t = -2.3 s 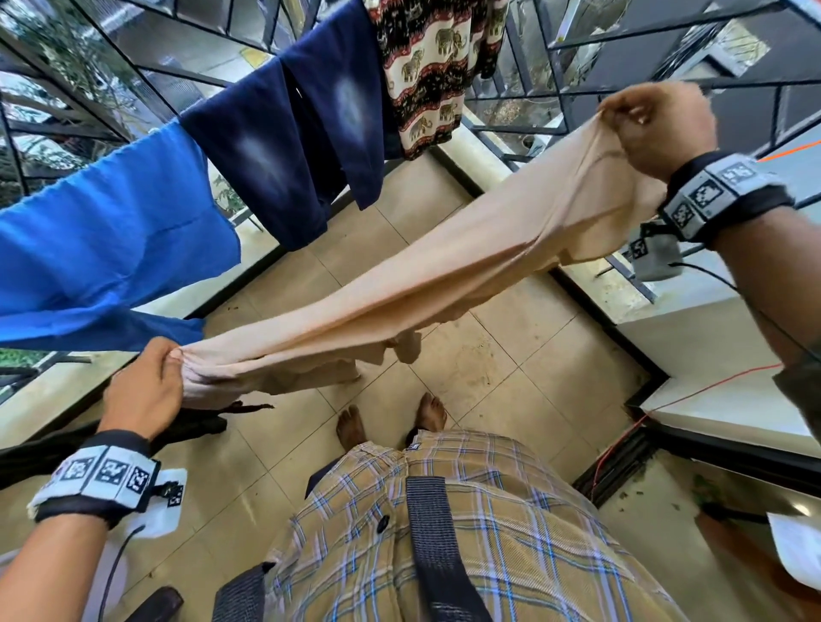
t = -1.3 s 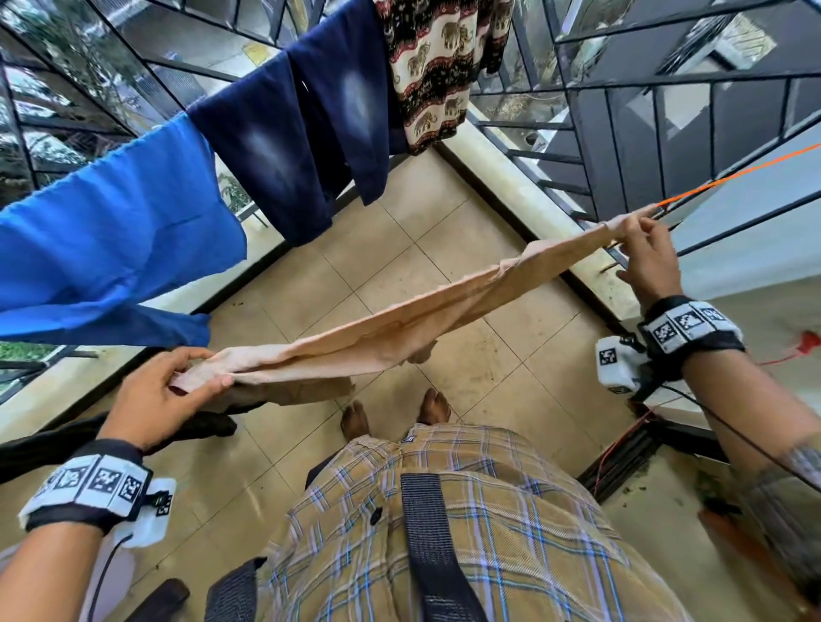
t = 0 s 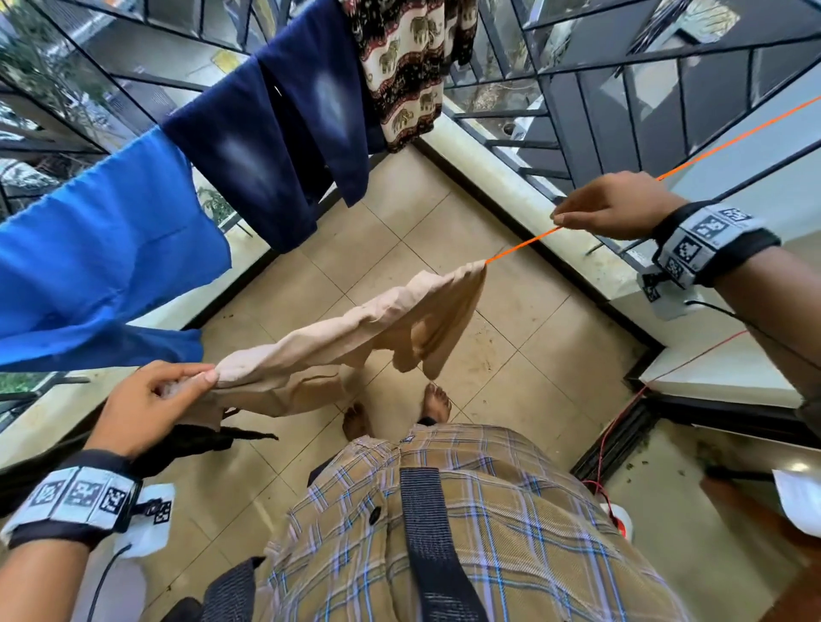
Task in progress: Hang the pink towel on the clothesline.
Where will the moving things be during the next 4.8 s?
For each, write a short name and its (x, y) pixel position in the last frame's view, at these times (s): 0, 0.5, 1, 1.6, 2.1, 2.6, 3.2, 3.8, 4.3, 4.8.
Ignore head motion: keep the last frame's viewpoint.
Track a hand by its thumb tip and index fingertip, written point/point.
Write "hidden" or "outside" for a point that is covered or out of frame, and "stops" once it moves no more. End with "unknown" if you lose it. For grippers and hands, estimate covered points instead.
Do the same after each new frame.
pale pink towel: (353, 340) (345, 343) (356, 343) (396, 313) (411, 351) (383, 361) (481, 359) (418, 335) (430, 318) (479, 303)
left hand: (213, 377)/(217, 372) (218, 384)/(223, 380) (230, 390)/(233, 387) (225, 377)/(231, 385) (229, 415)/(232, 420) (239, 431)/(237, 437) (234, 444)/(240, 436) (240, 418)/(232, 394) (230, 400)/(222, 393) (231, 434)/(232, 437)
right hand: (553, 221)/(557, 220) (446, 272)/(432, 276) (455, 285)/(440, 299) (523, 261)/(541, 238) (509, 374)/(497, 348) (514, 247)/(530, 241) (783, 364)/(759, 361) (586, 179)/(606, 183) (604, 160)/(611, 180) outside/(811, 176)

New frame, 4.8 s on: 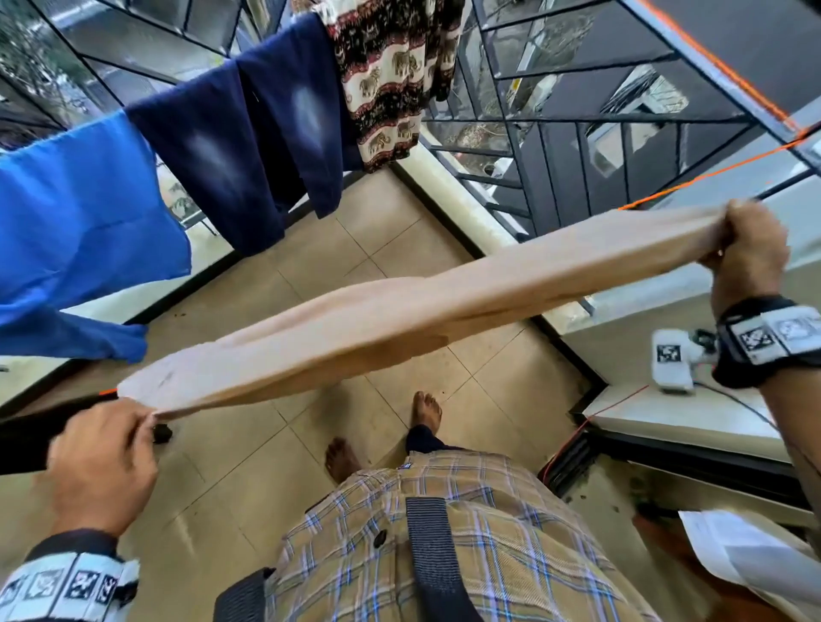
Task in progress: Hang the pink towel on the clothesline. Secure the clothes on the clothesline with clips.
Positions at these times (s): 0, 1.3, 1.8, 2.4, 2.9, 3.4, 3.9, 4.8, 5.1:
pale pink towel: (417, 314) (386, 318) (380, 323) (386, 330) (383, 326) (391, 319) (330, 337) (330, 337) hidden
left hand: (146, 426)/(148, 431) (142, 364)/(144, 358) (129, 378)/(128, 371) (149, 396)/(150, 385) (148, 394)/(153, 386) (151, 397)/(153, 371) (163, 448)/(161, 428) outside outside
right hand: (723, 208)/(709, 231) (582, 203)/(589, 220) (621, 190)/(618, 193) (581, 206)/(592, 209) (567, 238)/(564, 228) (581, 228)/(581, 221) (453, 235)/(450, 229) outside outside

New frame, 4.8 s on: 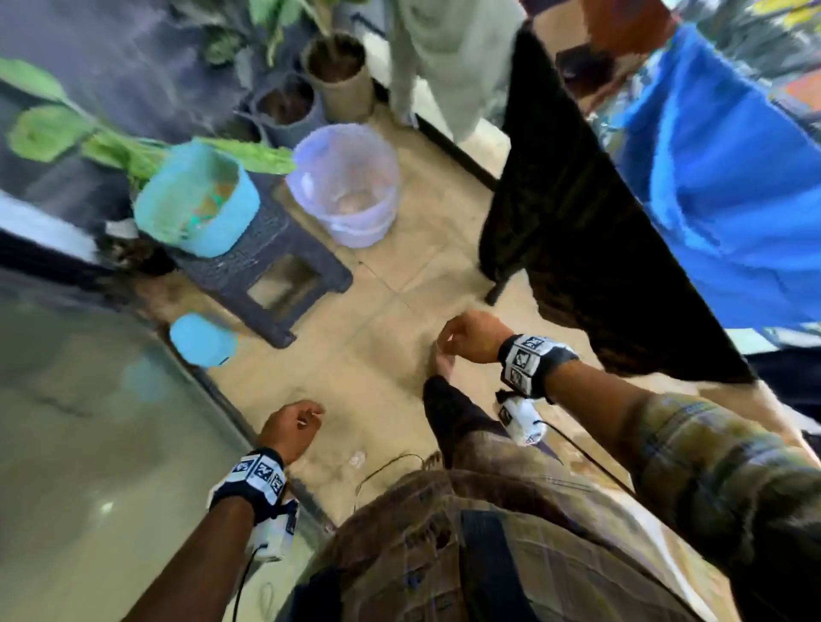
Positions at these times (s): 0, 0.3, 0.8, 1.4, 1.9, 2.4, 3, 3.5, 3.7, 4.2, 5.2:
green plastic basket: (196, 199) (196, 199) (196, 199) (193, 199) (196, 201) (174, 184) (186, 65) outside outside outside outside
teal clothespin: hidden hidden hidden hidden hidden (184, 214) (217, 83) outside outside outside outside
left hand: (315, 422)/(323, 418) (290, 354)/(296, 352) (179, 248)/(171, 240) (180, 242)/(165, 240) (181, 247)/(167, 241) (157, 225)/(143, 219) (140, 79)/(130, 73) outside outside outside outside
right hand: (444, 349)/(438, 352) (392, 266)/(388, 271) (275, 165)/(284, 176) (181, 199)/(191, 201) (166, 222)/(191, 214) (166, 205)/(175, 200) (202, 55)/(201, 61) outside outside outside outside

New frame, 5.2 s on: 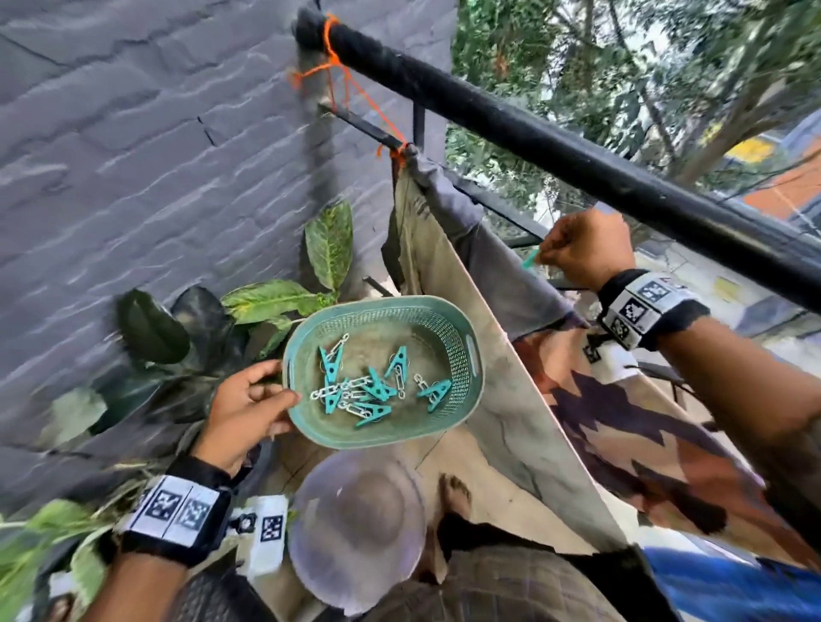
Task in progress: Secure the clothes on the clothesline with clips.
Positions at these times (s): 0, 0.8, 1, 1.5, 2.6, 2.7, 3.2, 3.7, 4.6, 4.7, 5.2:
green plastic basket: (382, 371) (392, 352) (395, 355) (410, 394) (382, 432) (382, 429) (390, 409) (405, 403) (411, 450) (411, 459) (409, 473)
teal clothespin: hidden hidden hidden hidden (423, 351) (459, 334) (504, 316) stops
left hand: (294, 398)/(288, 366) (311, 382)/(297, 349) (314, 385)/(296, 352) (331, 420)/(320, 380) (309, 457)/(295, 416) (310, 455)/(296, 415) (320, 438)/(304, 400) (341, 429)/(322, 393) (339, 473)/(327, 431) (335, 482)/(325, 438) (325, 491)/(319, 442)
right hand: (542, 258)/(545, 254) (506, 260)/(523, 243) (499, 243)/(521, 223) (375, 414)/(381, 381) (422, 370)/(419, 330) (456, 351)/(458, 318) (505, 319)/(512, 311) (485, 324)/(507, 310) (373, 437)/(337, 433) (365, 438)/(333, 434) (383, 448)/(358, 436)

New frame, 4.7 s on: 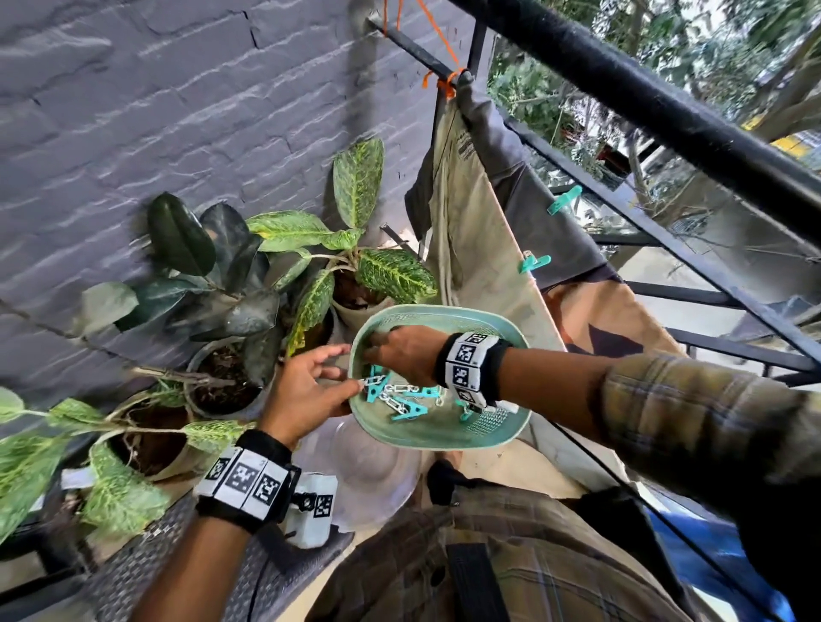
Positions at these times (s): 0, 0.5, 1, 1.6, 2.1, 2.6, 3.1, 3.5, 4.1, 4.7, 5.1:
green plastic basket: (439, 376) (434, 389) (423, 380) (460, 391) (506, 419) (537, 421) (548, 428) (547, 435) (542, 488) outside outside
teal clothespin: hidden hidden (423, 375) (480, 375) (669, 398) (714, 383) (724, 375) (729, 378) (721, 382) stops
teal clothespin: (376, 383) (376, 383) (376, 383) (376, 383) (376, 383) (376, 383) (376, 383) (376, 383) (376, 383) (376, 383) outside
left hand: (366, 386)/(356, 348) (354, 394)/(350, 352) (349, 388)/(341, 347) (380, 384)/(379, 349) (429, 389)/(437, 356) (459, 393)/(459, 354) (471, 406)/(472, 365) (468, 421)/(468, 379) (451, 478)/(453, 431) outside/(403, 584) outside/(415, 601)
right hand: (390, 357)/(359, 353) (406, 370)/(382, 358) (420, 393)/(408, 360) (472, 388)/(481, 353) (683, 391)/(692, 386) (723, 374)/(730, 372) (704, 380)/(717, 365) (708, 392)/(739, 353) (607, 463)/(603, 452) (432, 598)/(404, 560) outside/(423, 596)

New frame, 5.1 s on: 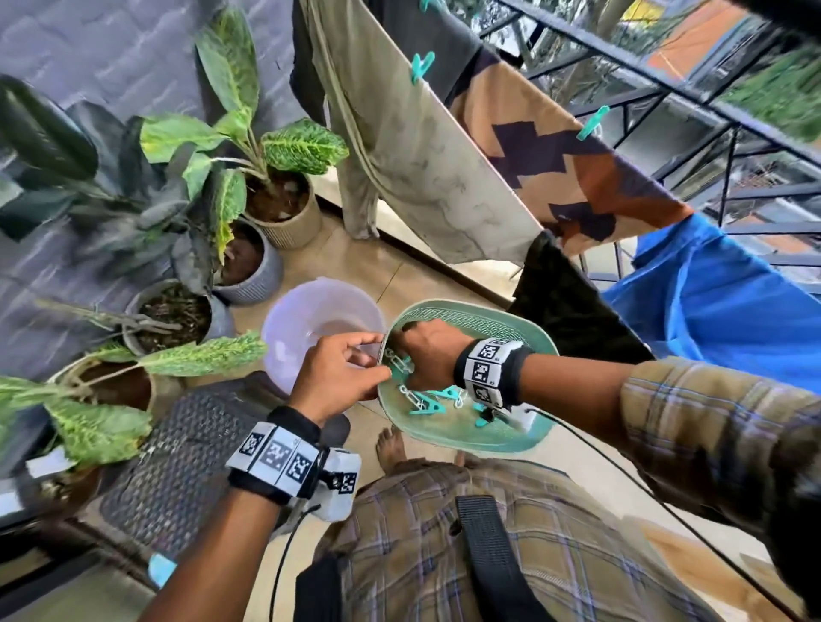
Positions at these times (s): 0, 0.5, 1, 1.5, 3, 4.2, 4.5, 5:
green plastic basket: (466, 376) (547, 399) (584, 443) (625, 457) (652, 493) (553, 406) (526, 363) (624, 272)
teal clothespin: (400, 365) (478, 383) (645, 386) (674, 392) (707, 404) stops
teal clothespin: (403, 278) (403, 278) (403, 278) (403, 278) hidden (463, 373) (461, 363) (709, 233)
left hand: (395, 370)/(390, 338) (475, 379)/(486, 346) (526, 420)/(525, 382) (558, 439)/(561, 399) (578, 485)/(568, 444) (483, 390)/(475, 357) (450, 345)/(455, 314) (554, 235)/(558, 207)
right hand: (405, 379)/(401, 356) (509, 396)/(509, 380) (704, 420)/(712, 395) (725, 418)/(733, 416) (602, 482)/(577, 459) (476, 377)/(492, 363) (483, 372)/(495, 353) outside

